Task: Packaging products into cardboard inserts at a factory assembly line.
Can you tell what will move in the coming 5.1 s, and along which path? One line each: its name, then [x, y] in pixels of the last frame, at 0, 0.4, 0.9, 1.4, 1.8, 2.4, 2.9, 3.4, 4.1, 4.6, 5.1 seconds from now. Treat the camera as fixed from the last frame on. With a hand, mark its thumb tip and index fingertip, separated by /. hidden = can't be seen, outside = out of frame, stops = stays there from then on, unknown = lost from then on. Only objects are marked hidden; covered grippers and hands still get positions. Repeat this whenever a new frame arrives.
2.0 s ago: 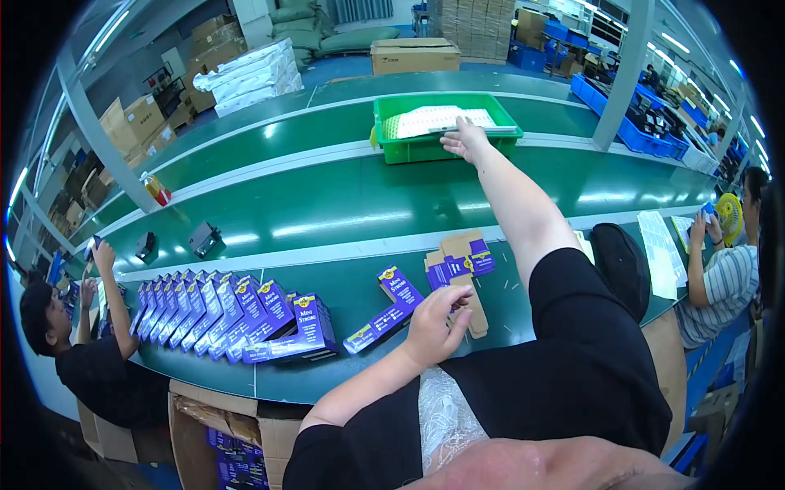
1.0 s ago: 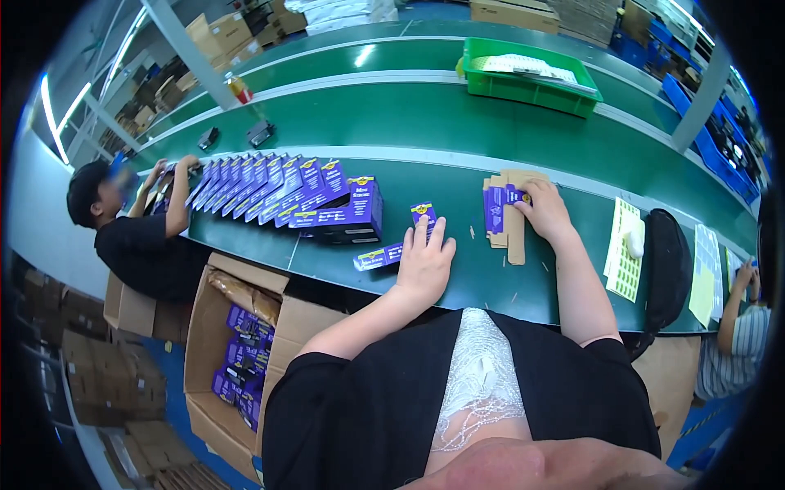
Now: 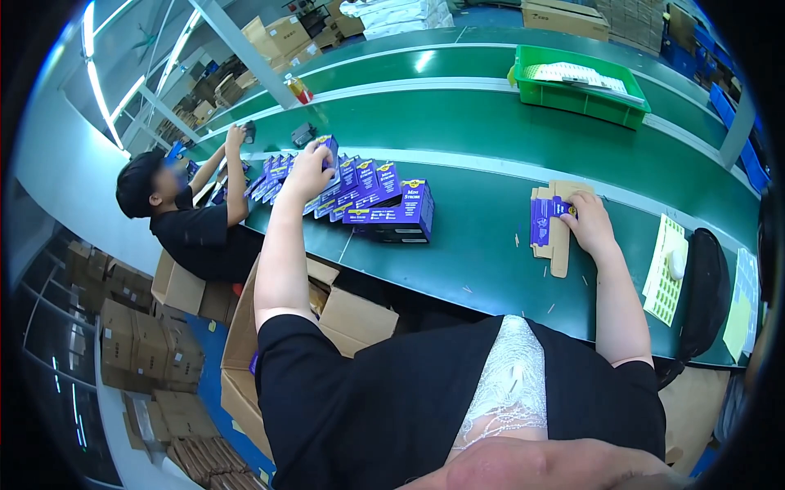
purple product box: [551, 220] [553, 217] [552, 202] [551, 199] [555, 210] [554, 216] [552, 220] [551, 212] [548, 194] [343, 168] [336, 177]
purple product box: hidden hidden [561, 235] [561, 235] [561, 235] [561, 235] [561, 235] [561, 235] [561, 235] [551, 221] [553, 222]
left hand: [328, 169]/[326, 160] [347, 158]/[346, 146] [540, 202]/[543, 185] [534, 201]/[525, 162] [543, 207]/[533, 167] [545, 217]/[544, 174] [544, 213]/[547, 181] [543, 211]/[549, 190] [533, 222]/[541, 192] [352, 187]/[357, 174] [411, 172]/[412, 154]
right hand: [567, 215]/[571, 202] [566, 213]/[572, 204] [560, 209]/[565, 189] [568, 203]/[568, 189] [574, 200]/[569, 194] [577, 202]/[568, 193] [569, 213]/[561, 201] [563, 211]/[562, 199] [575, 206]/[577, 190] [562, 222]/[569, 201] [570, 218]/[574, 204]

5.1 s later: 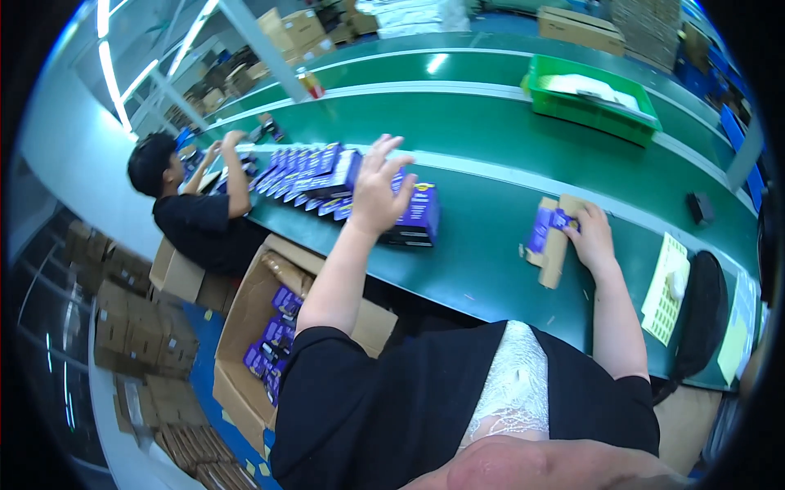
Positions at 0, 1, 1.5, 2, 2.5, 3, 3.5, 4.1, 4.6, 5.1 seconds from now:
purple product box: [551, 232] [544, 218] [547, 227] [542, 226] [536, 217] [377, 173] [379, 194] stops
left hand: [410, 177]/[412, 159] [535, 212]/[529, 183] [542, 219]/[545, 185] [536, 221]/[542, 202] [536, 240]/[541, 217] [383, 192]/[391, 175] [329, 257]/[324, 243] [291, 291]/[288, 289] [296, 282]/[294, 285] [305, 290]/[304, 294]
right hand: [567, 228]/[573, 214] [572, 212]/[570, 199] [572, 214]/[566, 202] [556, 222]/[555, 210] [554, 225]/[556, 216] [527, 259]/[519, 255] [565, 217]/[560, 212] [582, 217]/[578, 212] [589, 214]/[585, 209] [590, 212]/[586, 207]

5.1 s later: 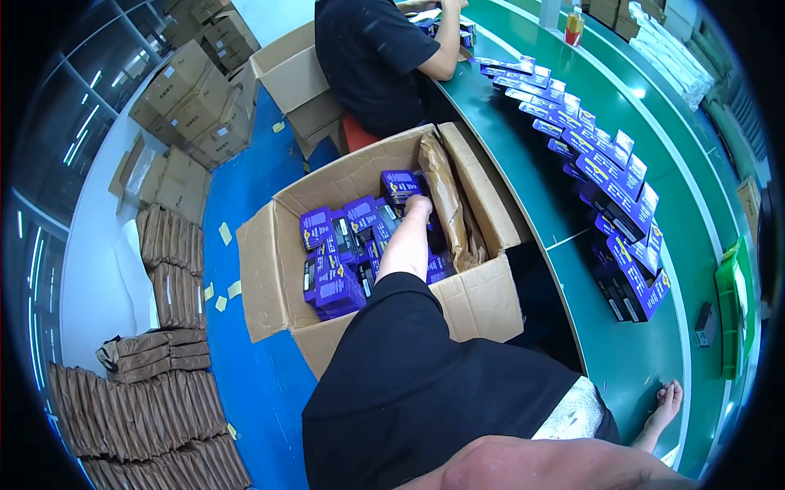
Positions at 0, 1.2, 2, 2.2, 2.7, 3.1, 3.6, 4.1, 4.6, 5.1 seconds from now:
stack of flat purple box blanks: [402, 190] [716, 341] [662, 375] [658, 367] [667, 402] stops
purple product box: hidden hidden hidden hidden [689, 388] [683, 390] [680, 402] [682, 399] [695, 404] [693, 407]
left hand: [429, 195]/[423, 196] [685, 375]/[684, 375] [665, 356]/[667, 332] [659, 340]/[675, 311] [681, 374]/[691, 357] [678, 377]/[689, 358] [672, 385]/[696, 352] [676, 378]/[686, 365] [674, 393]/[688, 385] [675, 393]/[689, 383]
right hand: [673, 387]/[674, 380] [678, 392]/[698, 380] [670, 377]/[682, 375] [667, 376]/[679, 371] [676, 396]/[691, 390] [679, 398]/[690, 388] [685, 396]/[686, 386] [677, 398]/[682, 386] [678, 402]/[689, 397] [680, 403]/[688, 400]

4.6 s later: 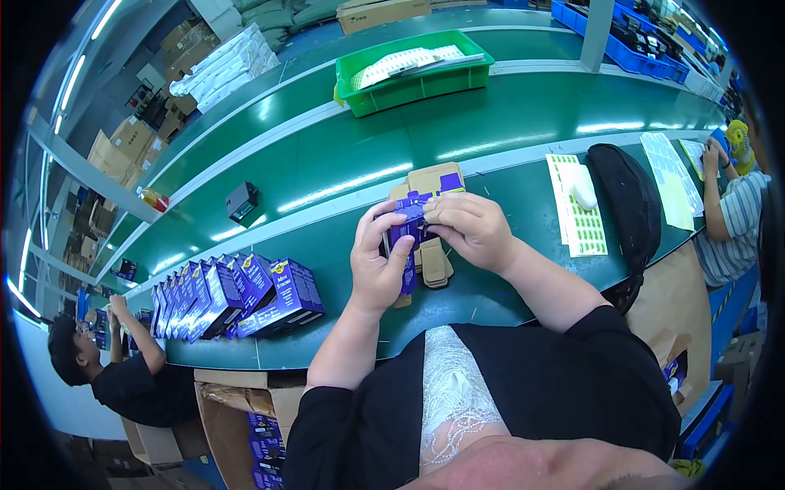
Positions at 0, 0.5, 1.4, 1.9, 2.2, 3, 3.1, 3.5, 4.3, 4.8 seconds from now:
purple product box: [406, 235] [411, 236] [406, 251] [242, 295] [232, 298] stops
purple product box: hidden hidden hidden hidden hidden [392, 224] [392, 227] [399, 232] [393, 239] [406, 241]
left hand: [414, 242]/[407, 220] [415, 240]/[406, 217] [398, 282]/[392, 262] [264, 307]/[258, 294] [264, 310]/[256, 297] [389, 226]/[364, 192] [389, 229]/[364, 194] [391, 231]/[364, 195] [381, 230]/[377, 211] [409, 245]/[402, 220]
right hand: [433, 228]/[427, 214] [436, 225]/[430, 215] [427, 242]/[424, 227] [432, 201]/[436, 183] [432, 204]/[438, 186] [426, 207]/[430, 181] [422, 215]/[419, 192] [425, 210]/[415, 203] [419, 222]/[404, 215] [427, 233]/[421, 222]

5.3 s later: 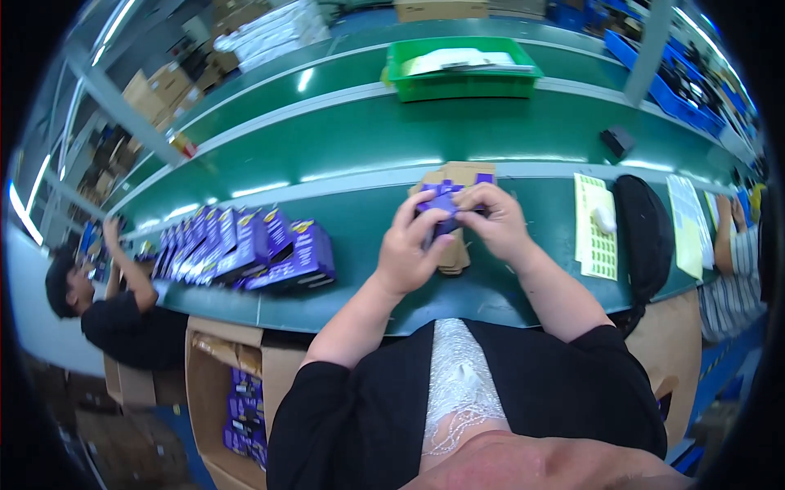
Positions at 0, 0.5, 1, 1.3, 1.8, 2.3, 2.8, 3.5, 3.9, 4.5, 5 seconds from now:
purple product box: [439, 206] [284, 229] [274, 241] [250, 248] stops
purple product box: hidden hidden [439, 207] [443, 193] [439, 205] [440, 212] [448, 221] [442, 214] [444, 213] [340, 218] [270, 246]
left hand: [448, 237]/[446, 209] [301, 256]/[300, 241] [282, 257]/[276, 243] [362, 220]/[349, 194] [424, 202]/[417, 173] [423, 207]/[413, 183] [431, 214]/[421, 177] [430, 214]/[430, 195] [441, 217]/[438, 197] [362, 247]/[345, 220] [291, 268]/[291, 259]
right hand: [459, 219]/[462, 210] [469, 197]/[474, 177] [468, 198]/[473, 182] [465, 194]/[471, 174] [461, 204]/[461, 183] [469, 193]/[462, 183] [462, 193]/[453, 189] [453, 213]/[450, 195] [463, 210]/[461, 201] [488, 188]/[483, 177] [476, 191]/[472, 189]

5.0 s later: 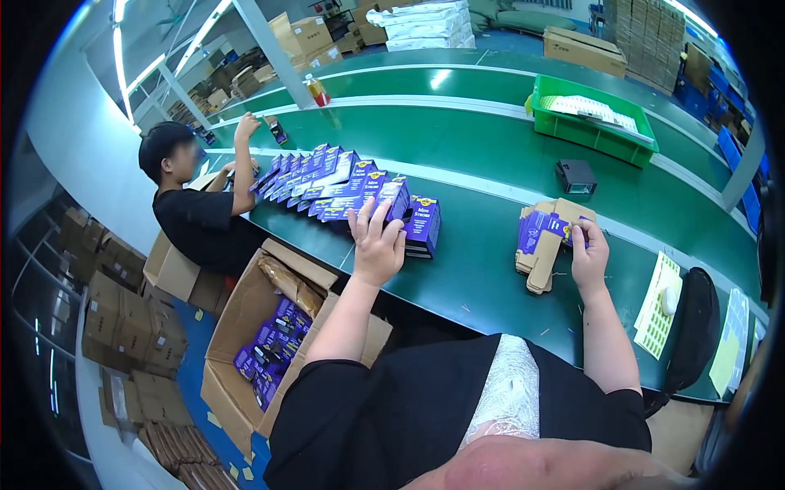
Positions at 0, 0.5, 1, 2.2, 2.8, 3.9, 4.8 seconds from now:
purple product box: [390, 205] [388, 203] [393, 200] [362, 194] stops
left hand: [398, 231]/[402, 224] [371, 217]/[375, 208] [384, 215]/[386, 201] [534, 232]/[533, 201] [539, 241]/[539, 203] [535, 239]/[541, 217] [538, 246]/[543, 224]
right hand: [576, 230]/[573, 227] [573, 232]/[570, 230] [578, 230]/[582, 220] [561, 238]/[564, 219] [574, 233]/[571, 216] [554, 246]/[561, 227] [558, 244]/[564, 241]

